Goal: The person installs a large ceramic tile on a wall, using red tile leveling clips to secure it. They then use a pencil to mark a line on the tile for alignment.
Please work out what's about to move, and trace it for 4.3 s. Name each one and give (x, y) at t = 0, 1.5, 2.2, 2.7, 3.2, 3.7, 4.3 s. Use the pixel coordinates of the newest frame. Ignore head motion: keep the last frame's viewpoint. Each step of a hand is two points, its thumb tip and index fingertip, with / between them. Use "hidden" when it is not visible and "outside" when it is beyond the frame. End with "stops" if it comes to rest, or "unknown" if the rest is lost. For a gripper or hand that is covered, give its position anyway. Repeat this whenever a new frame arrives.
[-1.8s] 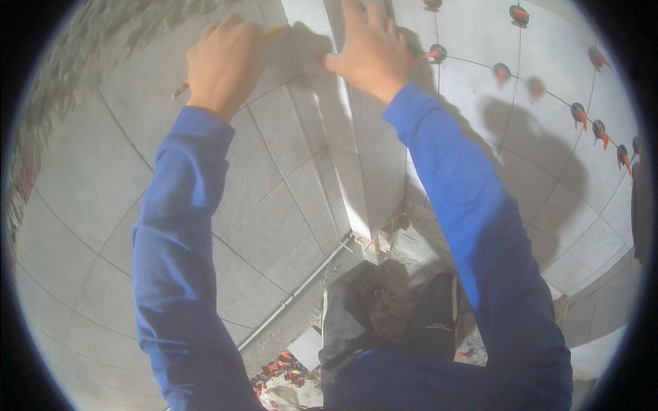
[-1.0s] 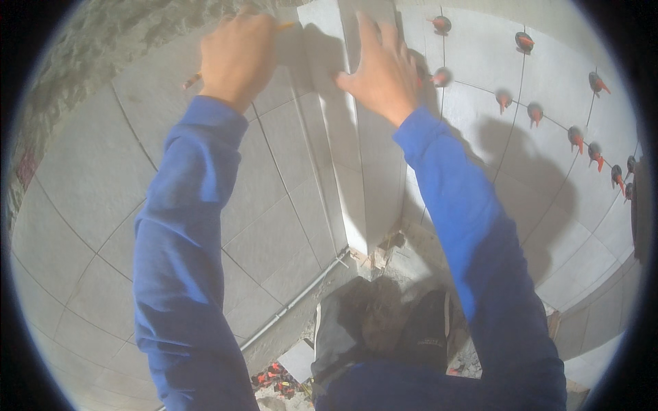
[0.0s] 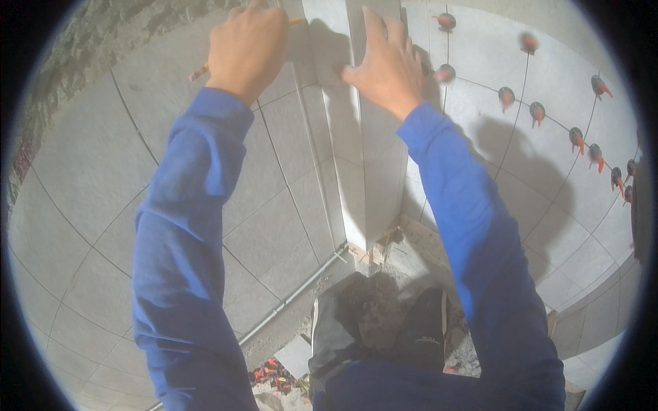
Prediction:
yellow pencil: (290, 25) (299, 64) (303, 76) (304, 84) (336, 134) (353, 141) (374, 102)
narrow light-grey ceramic tile: (329, 39) (331, 43) (332, 48) (333, 50) (333, 46) (343, 41) (364, 29)
left hand: (263, 34)/(272, 28) (275, 80)/(286, 71) (278, 93)/(291, 81) (279, 104)/(293, 89) (317, 155)/(325, 141) (348, 160)/(347, 149) (371, 123)/(352, 81)
right hand: (347, 66)/(373, 8) (343, 58)/(377, 7) (343, 61)/(379, 7) (348, 61)/(381, 9) (346, 63)/(381, 10) (349, 58)/outside (368, 60)/outside

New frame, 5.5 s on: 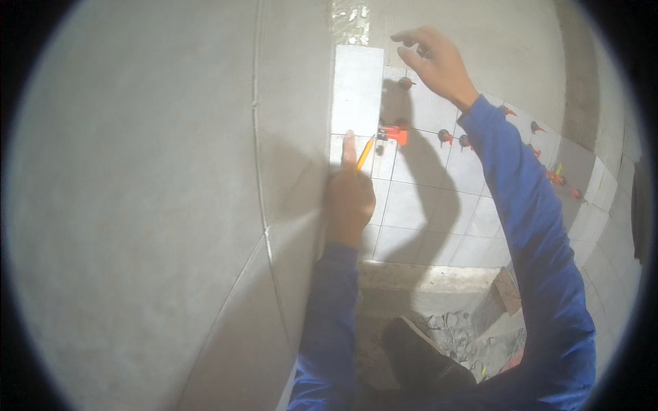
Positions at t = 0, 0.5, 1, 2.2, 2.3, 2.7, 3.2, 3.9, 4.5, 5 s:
right hand: (401, 56)/(397, 36) (403, 45)/(384, 34) (392, 49)/(380, 44) (388, 36)/(374, 30) (385, 35)/(372, 29) (362, 46)/(362, 43) (368, 54)/(366, 50) (387, 56)/(381, 49) (363, 48)/(368, 47) (362, 40)/(365, 38)

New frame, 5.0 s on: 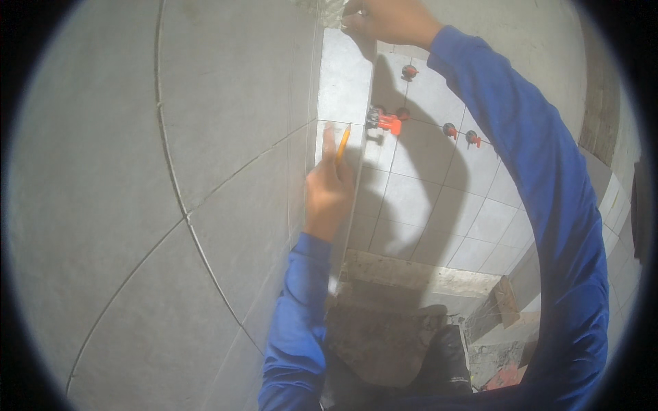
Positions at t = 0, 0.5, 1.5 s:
yellow pencil: (342, 146) (337, 152) (396, 289)
narrow light-grey ceramic tile: (345, 76) (342, 76) (474, 150)
left hand: (340, 162)/(327, 122) (337, 165)/(320, 126) (400, 294)/(392, 273)
right hand: (356, 22)/(361, 20) (360, 20)/(366, 12) (494, 131)/(488, 123)

